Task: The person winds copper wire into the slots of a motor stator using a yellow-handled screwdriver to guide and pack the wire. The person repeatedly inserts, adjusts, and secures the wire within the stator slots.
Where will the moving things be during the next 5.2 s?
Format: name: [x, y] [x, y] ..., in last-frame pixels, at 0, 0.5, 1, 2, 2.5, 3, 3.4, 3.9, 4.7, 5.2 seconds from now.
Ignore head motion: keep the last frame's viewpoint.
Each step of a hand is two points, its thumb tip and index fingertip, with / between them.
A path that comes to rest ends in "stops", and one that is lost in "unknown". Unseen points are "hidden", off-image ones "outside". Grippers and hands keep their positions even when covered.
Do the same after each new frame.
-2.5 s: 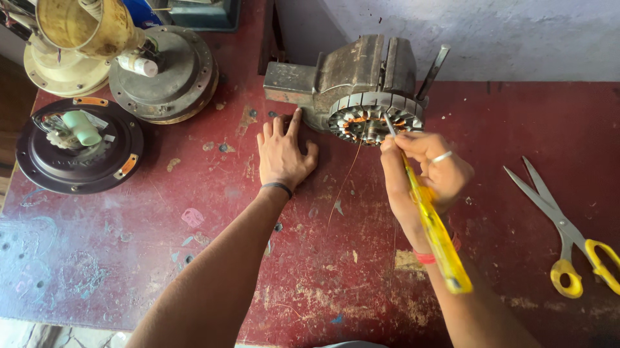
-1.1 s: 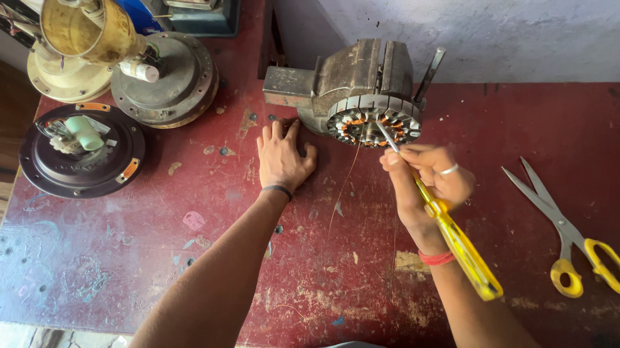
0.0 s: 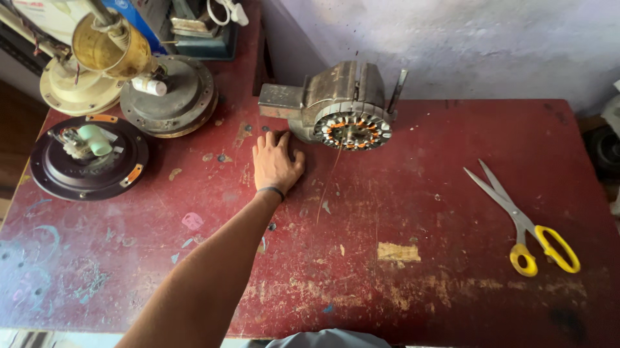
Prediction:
yellow-handled screwdriver: hidden hidden hidden [406, 187] [421, 185] [428, 203] [406, 214] [407, 225] stops
thin copper wire strand: [326, 186] [326, 186] [326, 186] [332, 162] [344, 187] [357, 240] [361, 248] [363, 251] [322, 234] [315, 250]
left hand: [298, 153]/[286, 133] [296, 155]/[283, 135] [296, 155]/[285, 136] [323, 156]/[336, 153] [339, 203]/[351, 199] [350, 310]/[367, 297] outside/[373, 336] outside/[379, 345] [332, 117]/[345, 135] [337, 131]/[344, 147]
right hand: [571, 201]/[583, 204] [592, 206]/[604, 206] [590, 198]/[600, 199] [371, 150]/[375, 147] [378, 149]/[382, 148] [414, 201]/[413, 211] [398, 206]/[408, 195] [353, 149]/[347, 131] [354, 130]/[368, 116] [351, 128]/[354, 100]

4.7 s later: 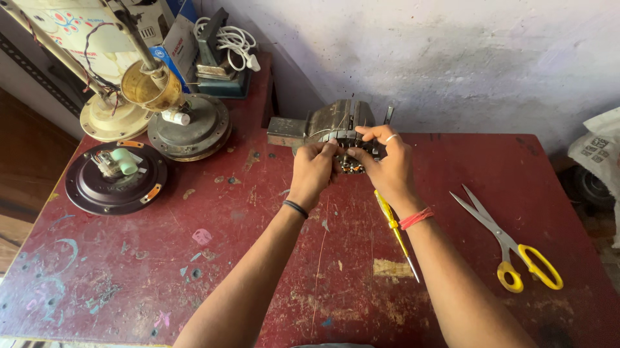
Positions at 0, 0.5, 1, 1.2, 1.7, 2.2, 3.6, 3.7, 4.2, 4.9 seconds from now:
thin copper wire strand: [322, 242] [315, 257] [309, 262] [306, 262] [302, 267] [303, 269] [343, 230] [344, 230] [347, 236] [320, 225]
left hand: [332, 139]/[343, 154] [336, 151]/[342, 165] [335, 176]/[339, 192] [332, 180]/[336, 197] [328, 183]/[333, 201] [330, 197]/[336, 215] [343, 260]/[343, 277] [344, 267]/[342, 283] [355, 291]/[346, 300] [331, 143]/[341, 160]
right hand: [350, 149]/[362, 138] [348, 148]/[351, 125] [350, 150]/[350, 131] [348, 153]/[347, 133] [345, 152]/[342, 135] [351, 157]/[348, 137] [352, 154]/[354, 141] [351, 153]/[354, 140] [346, 162]/[346, 152] [349, 154]/[352, 149]

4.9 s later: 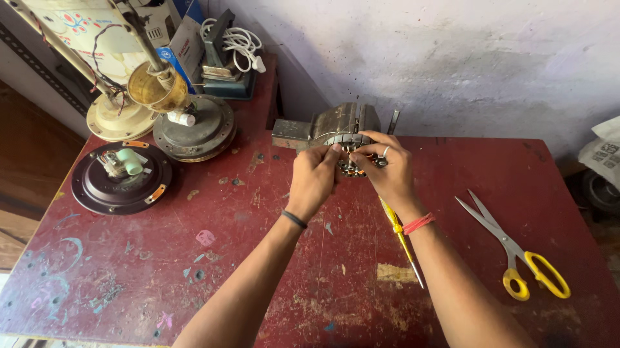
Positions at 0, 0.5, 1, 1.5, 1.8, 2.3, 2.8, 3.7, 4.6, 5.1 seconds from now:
thin copper wire strand: [325, 227] [325, 231] [345, 163] [342, 177] [341, 174] [339, 183] [337, 192] [342, 218] [339, 190] [328, 237]
left hand: [337, 144]/[347, 161] [343, 141]/[353, 160] [350, 159]/[354, 177] [342, 178]/[346, 193] [338, 176]/[344, 192] [338, 185]/[344, 203] [338, 198]/[345, 215] [338, 238]/[343, 253] [338, 193]/[347, 216] [342, 148]/[352, 168]
right hand: [355, 156]/[358, 150] [358, 149]/[366, 132] [357, 156]/[360, 132] [355, 158]/[354, 138] [355, 156]/[352, 137] [357, 159]/[352, 138] [356, 159]/[356, 140] [356, 156]/[358, 142] [355, 155]/[357, 149] [359, 149]/[368, 136]

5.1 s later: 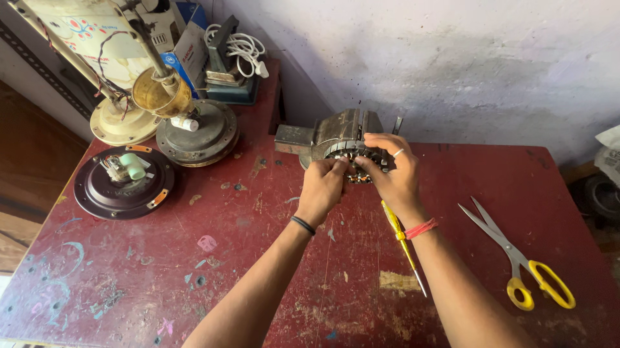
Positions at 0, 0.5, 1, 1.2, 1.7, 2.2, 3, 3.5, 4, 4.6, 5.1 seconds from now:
yellow-handled screwdriver: [403, 244] [403, 244] [403, 244] [403, 244] [403, 244] [403, 244] [404, 244] [464, 200] [411, 202] [390, 206] [404, 204]
thin copper wire strand: [328, 246] [348, 173] [346, 191] [341, 197] [340, 214] [349, 247] [359, 213] stops
left hand: [343, 155]/[353, 176] [350, 169]/[354, 188] [345, 191]/[348, 210] [340, 199]/[344, 218] [337, 218]/[341, 238] [337, 262]/[341, 282] [299, 257]/[299, 251] [325, 181]/[315, 167] [320, 188]/[318, 187] stops
right hand: [360, 157]/[369, 144] [356, 159]/[362, 139] [353, 165]/[358, 143] [353, 167]/[357, 148] [355, 167]/[357, 146] [358, 163]/[361, 148] [406, 280]/[415, 275] [411, 235]/[412, 231] [370, 174]/[374, 170] stops

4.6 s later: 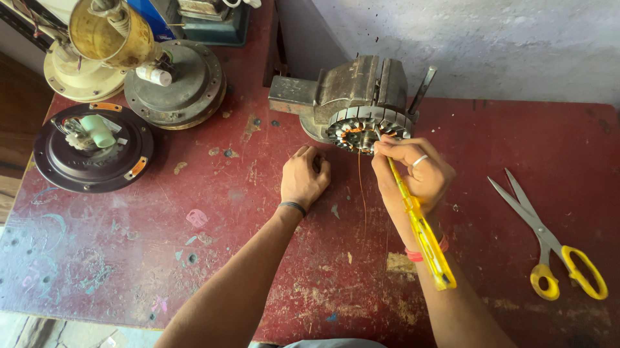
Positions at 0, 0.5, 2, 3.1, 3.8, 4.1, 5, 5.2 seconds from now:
yellow-handled screwdriver: [412, 205] [431, 203] [433, 189] [453, 190] [405, 202] [396, 202] [439, 238] [424, 243]
thin copper wire strand: [364, 203] [364, 203] [364, 203] [364, 203] [364, 203] [364, 203] [359, 164] [362, 176]
left hand: [323, 162]/[322, 158] [323, 161]/[322, 159] [358, 201]/[352, 201] [351, 203]/[349, 199] [355, 202]/[352, 199] [355, 204]/[353, 199] [344, 145]/[358, 140] [347, 162]/[359, 157]
right hand: [378, 148]/[381, 145] [382, 152]/[387, 146] [381, 146]/[382, 142] [394, 141]/[395, 143] [378, 143]/[384, 141] [377, 138]/[379, 139] [427, 246]/[429, 244] [418, 245]/[424, 243]

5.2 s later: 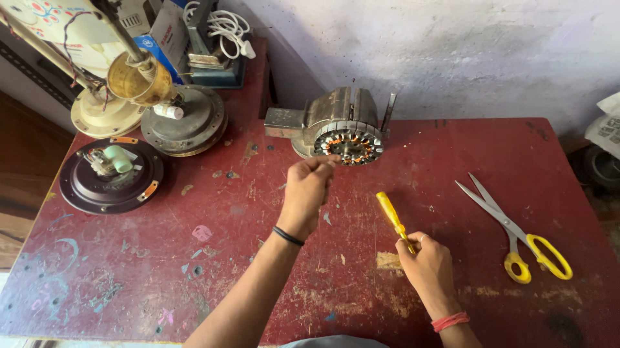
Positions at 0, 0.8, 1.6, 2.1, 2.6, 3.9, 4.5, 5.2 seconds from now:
thin copper wire strand: [336, 162] [360, 214] [315, 224] [317, 234] [311, 258] [333, 181] [333, 193] [340, 248]
left hand: [330, 166]/[339, 161] [352, 218]/[358, 215] [334, 134]/[337, 146] [336, 134]/[340, 146] [339, 146]/[341, 160] [334, 182]/[339, 183] [329, 200]/[338, 194] [326, 264]/[340, 257]
right hand: [400, 241]/[406, 240] [352, 160]/[349, 144] [353, 143]/[358, 137] [351, 139]/[355, 122] [348, 141]/[350, 124] [348, 144]/[346, 127] [346, 143]/[348, 129] [350, 144]/[351, 131]

